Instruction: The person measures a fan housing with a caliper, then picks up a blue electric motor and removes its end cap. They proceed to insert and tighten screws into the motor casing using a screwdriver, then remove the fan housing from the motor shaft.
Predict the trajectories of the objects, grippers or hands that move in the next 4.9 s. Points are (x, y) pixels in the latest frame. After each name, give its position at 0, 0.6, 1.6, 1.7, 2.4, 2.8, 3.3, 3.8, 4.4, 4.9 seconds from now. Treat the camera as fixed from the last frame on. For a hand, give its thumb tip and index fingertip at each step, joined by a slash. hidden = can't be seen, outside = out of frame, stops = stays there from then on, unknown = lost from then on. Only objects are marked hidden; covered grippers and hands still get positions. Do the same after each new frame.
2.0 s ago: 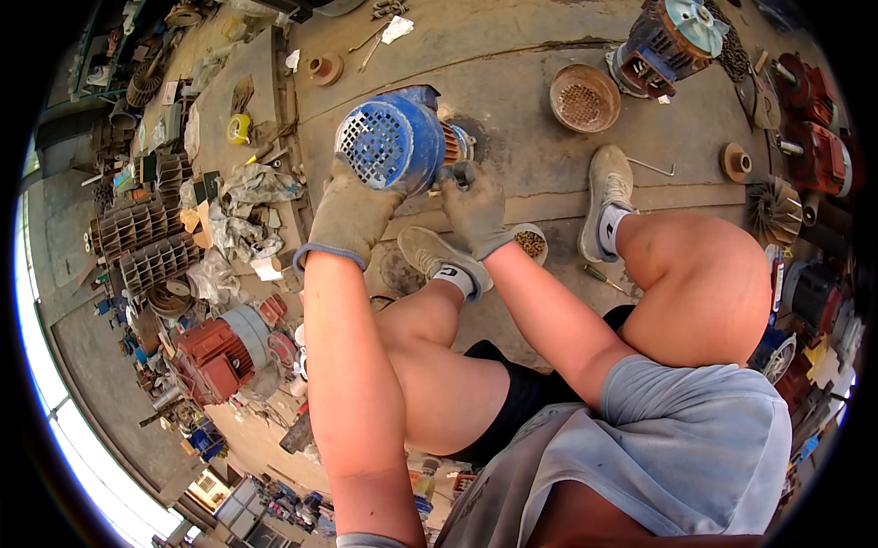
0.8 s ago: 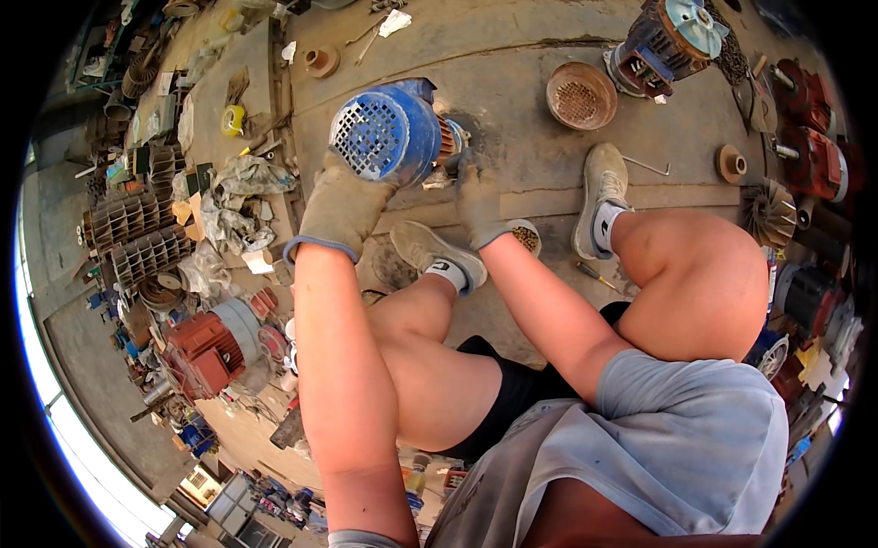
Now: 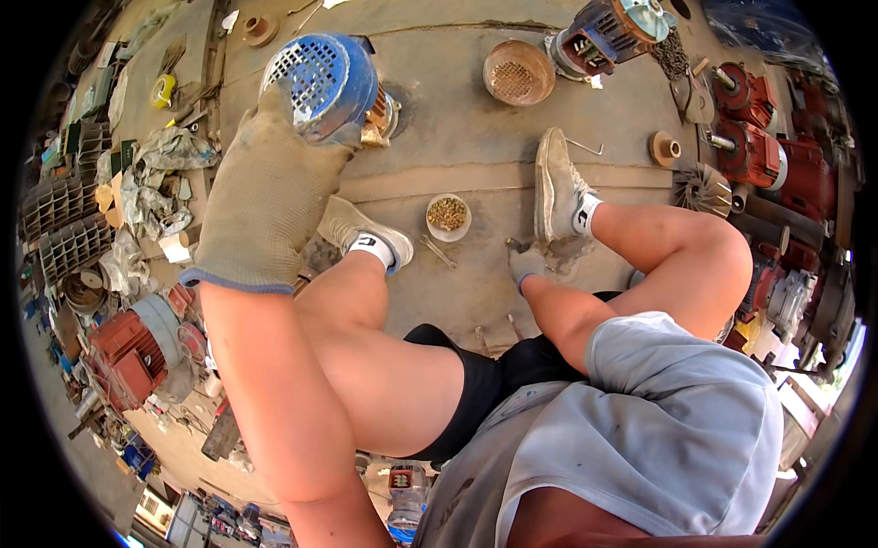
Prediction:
screwdriver with yellow and dark green handle: (517, 247) (471, 227) (416, 168) (404, 168) (401, 138) (402, 149) (401, 140) (409, 140) (402, 143) (411, 131)
left hand: (341, 130)/(296, 91) (324, 204)/(277, 175) (396, 130)/(403, 116) (393, 129)/(399, 115) (397, 119)/(410, 113) (407, 114)/(412, 111) (406, 113)/(411, 114) (431, 125)/(442, 123) (439, 128)/(444, 137) (432, 134)/(440, 136)
right hand: (512, 244)/(525, 242) (475, 197)/(471, 196) (463, 194)/(454, 175) (459, 193)/(449, 174) (460, 172)/(459, 161) (498, 164)/(482, 161) (499, 157)/(488, 151) (494, 151)/(478, 169) (480, 168)/(478, 160) (484, 149)/(475, 166)

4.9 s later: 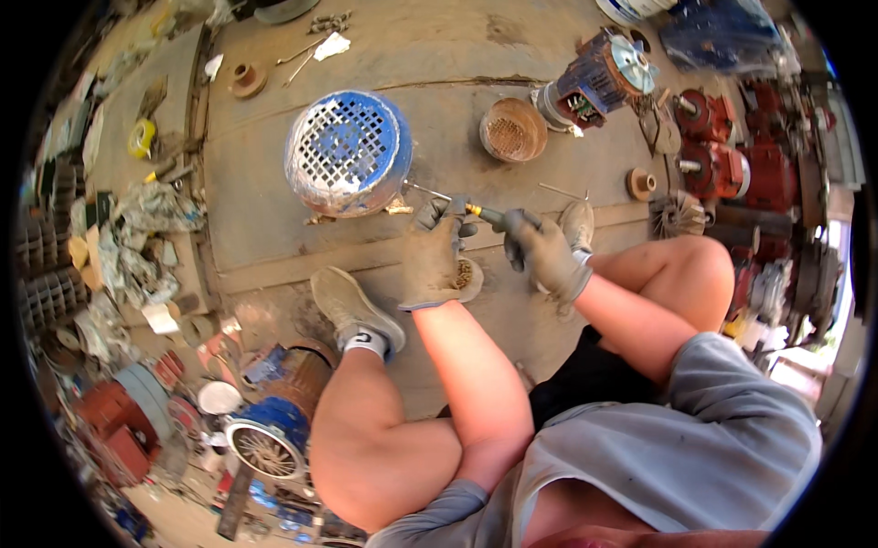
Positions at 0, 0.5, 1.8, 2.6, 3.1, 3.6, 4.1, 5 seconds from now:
screwdriver with yellow and dark green handle: (475, 210) (468, 214) (468, 217) (466, 219) (460, 213) (464, 211) (437, 230) (348, 249)
left hand: (459, 202)/(464, 202) (447, 192)/(452, 195) (431, 181)/(444, 193) (430, 189)/(437, 182) (435, 192)/(438, 184) (437, 192)/(441, 185) (395, 192)/(401, 173) (312, 235)/(298, 216)
right hand: (510, 214)/(497, 230) (502, 215)/(492, 223) (503, 221)/(488, 235) (484, 215)/(473, 240) (476, 223)/(471, 221) (480, 216)/(476, 235) (478, 197)/(473, 206) (372, 264)/(373, 231)

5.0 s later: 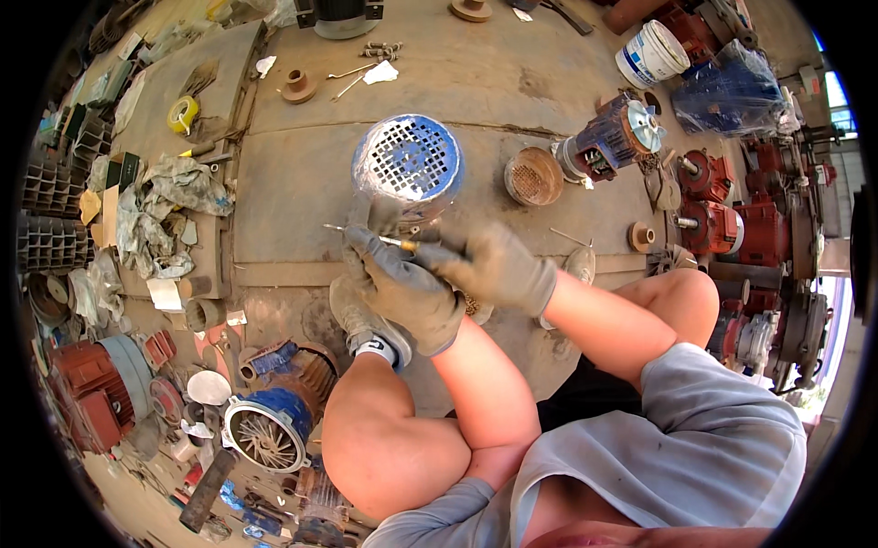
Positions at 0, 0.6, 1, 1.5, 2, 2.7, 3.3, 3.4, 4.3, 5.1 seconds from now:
blue electric motor with perforated fan cover: (409, 171) (405, 183) (388, 227) (461, 205) (452, 205) (452, 205) (452, 205) (452, 205) (460, 211) (432, 215)
screwdriver with yellow and dark green handle: (406, 245) (382, 89) (453, 176) (540, 245) (517, 278) (534, 263) (529, 262) (525, 263) (511, 259) (516, 258)
left hand: (383, 225)/(363, 209) (432, 217)/(374, 227) (343, 239)/(331, 229) (425, 164)/(417, 149) (405, 219)/(389, 208) (505, 235)/(504, 225) (503, 233)/(507, 222) (499, 233)/(504, 223) (448, 198)/(412, 191) (443, 143)/(384, 156)
right hand: (426, 261)/(426, 235) (395, 127)/(380, 122) (434, 203)/(432, 192) (524, 261)/(516, 256) (525, 286)/(519, 290) (541, 277)/(537, 268) (543, 270)/(534, 263) (543, 271)/(530, 267) (534, 256)/(522, 266) (529, 263)/(522, 263)

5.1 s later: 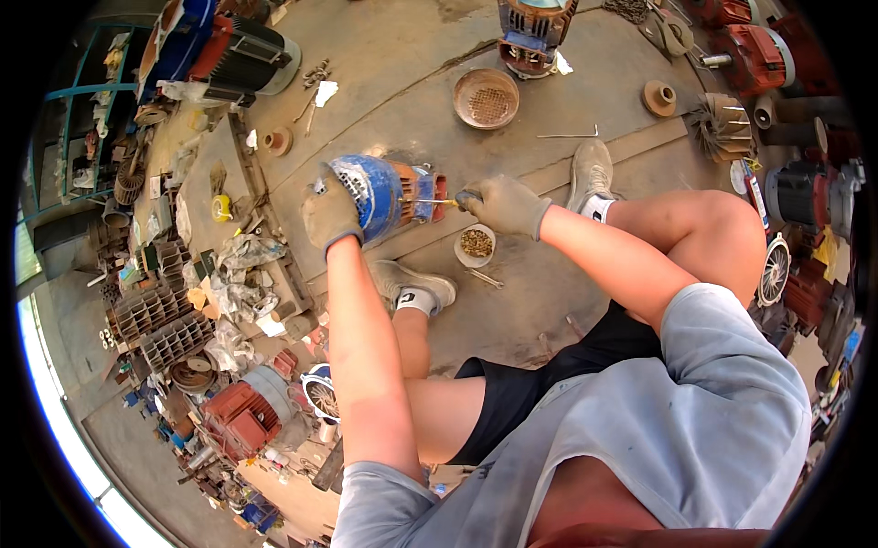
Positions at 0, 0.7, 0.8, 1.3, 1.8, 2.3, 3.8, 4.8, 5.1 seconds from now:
blue electric motor with perforated fan cover: (381, 196) (374, 198) (378, 186) (334, 214) (351, 208) (355, 204) (354, 202) stops
screwdriver with yellow and dark green handle: (453, 203) (411, 131) (383, 110) (358, 178) (430, 213) (425, 211) (422, 199) (422, 193) (427, 192)
left hand: (324, 162)/(310, 187) (314, 204)/(333, 224) (321, 188)/(329, 216) (310, 189)/(303, 179) (308, 182)/(288, 184) (312, 179)/(287, 195) (312, 179)/(287, 198) (319, 177)/(297, 195) (320, 175)/(297, 194)
right hand: (464, 203)/(469, 201) (413, 151)/(418, 150) (385, 140)/(391, 129) (353, 193)/(365, 181) (439, 221)/(444, 208) (433, 217)/(437, 207) (433, 194)/(438, 191) (435, 195)/(432, 186) (436, 191)/(443, 207)

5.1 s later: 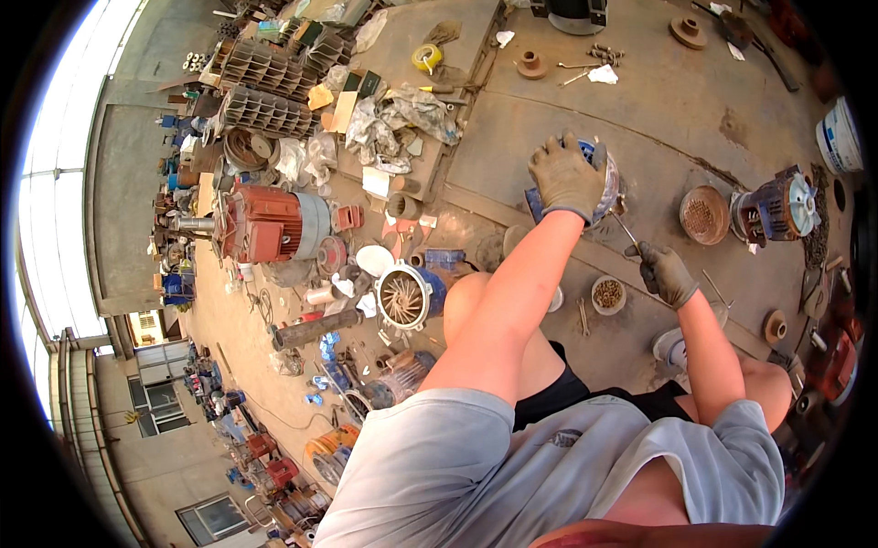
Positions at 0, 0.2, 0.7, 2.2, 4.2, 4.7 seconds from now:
blue electric motor with perforated fan cover: (590, 185) (590, 185) (590, 187) (600, 188) (597, 199) (567, 149)
screwdriver with yellow and dark green handle: (634, 241) (633, 240) (633, 243) (689, 281) (730, 246) (730, 246)
left hand: (602, 155)/(564, 141) (600, 155)/(564, 139) (599, 158)/(563, 140) (601, 149)/(566, 133) (598, 246)/(599, 197) (525, 101)/(517, 97)
right hand: (642, 248)/(632, 261) (639, 248)/(636, 254) (639, 255)/(630, 257) (689, 283)/(690, 279) (611, 220)/(629, 189) (544, 86)/(537, 79)

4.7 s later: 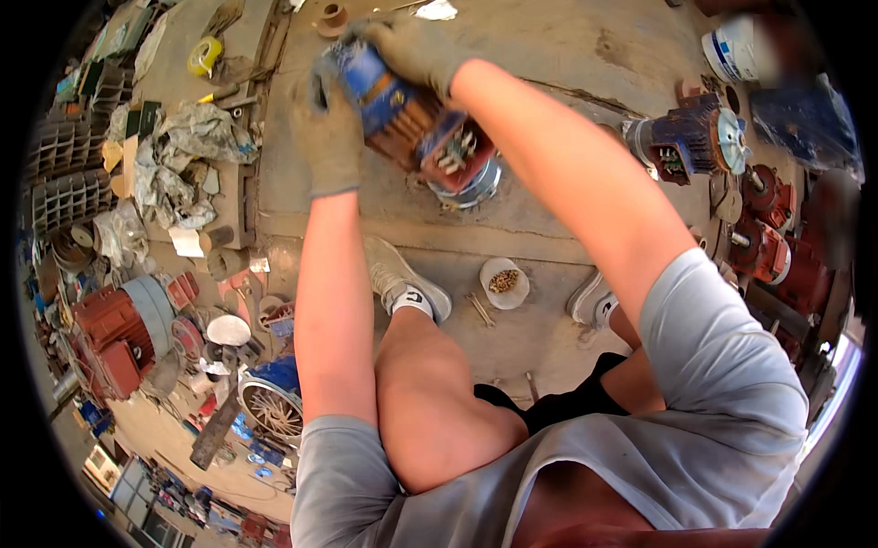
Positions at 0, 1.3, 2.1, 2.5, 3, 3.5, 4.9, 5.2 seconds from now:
blue electric motor with perforated fan cover: (414, 126) (371, 161) (426, 178) (471, 195) (371, 171) (334, 136) (311, 166) (345, 153)
left hand: (334, 71)/(322, 67) (333, 147)/(316, 145) (452, 159)/(404, 148) (502, 186)/(446, 124) (344, 123)/(336, 106) (292, 140)/(303, 128) (292, 152)/(241, 117) (322, 141)/(288, 101)
right hand: (364, 39)/(353, 30) (462, 135)/(465, 145) (523, 199)/(515, 205) (595, 211)/(571, 210) (375, 59)/(349, 95) (271, 116)/(275, 56) (497, 211)/(483, 169) (669, 309)/(675, 267)

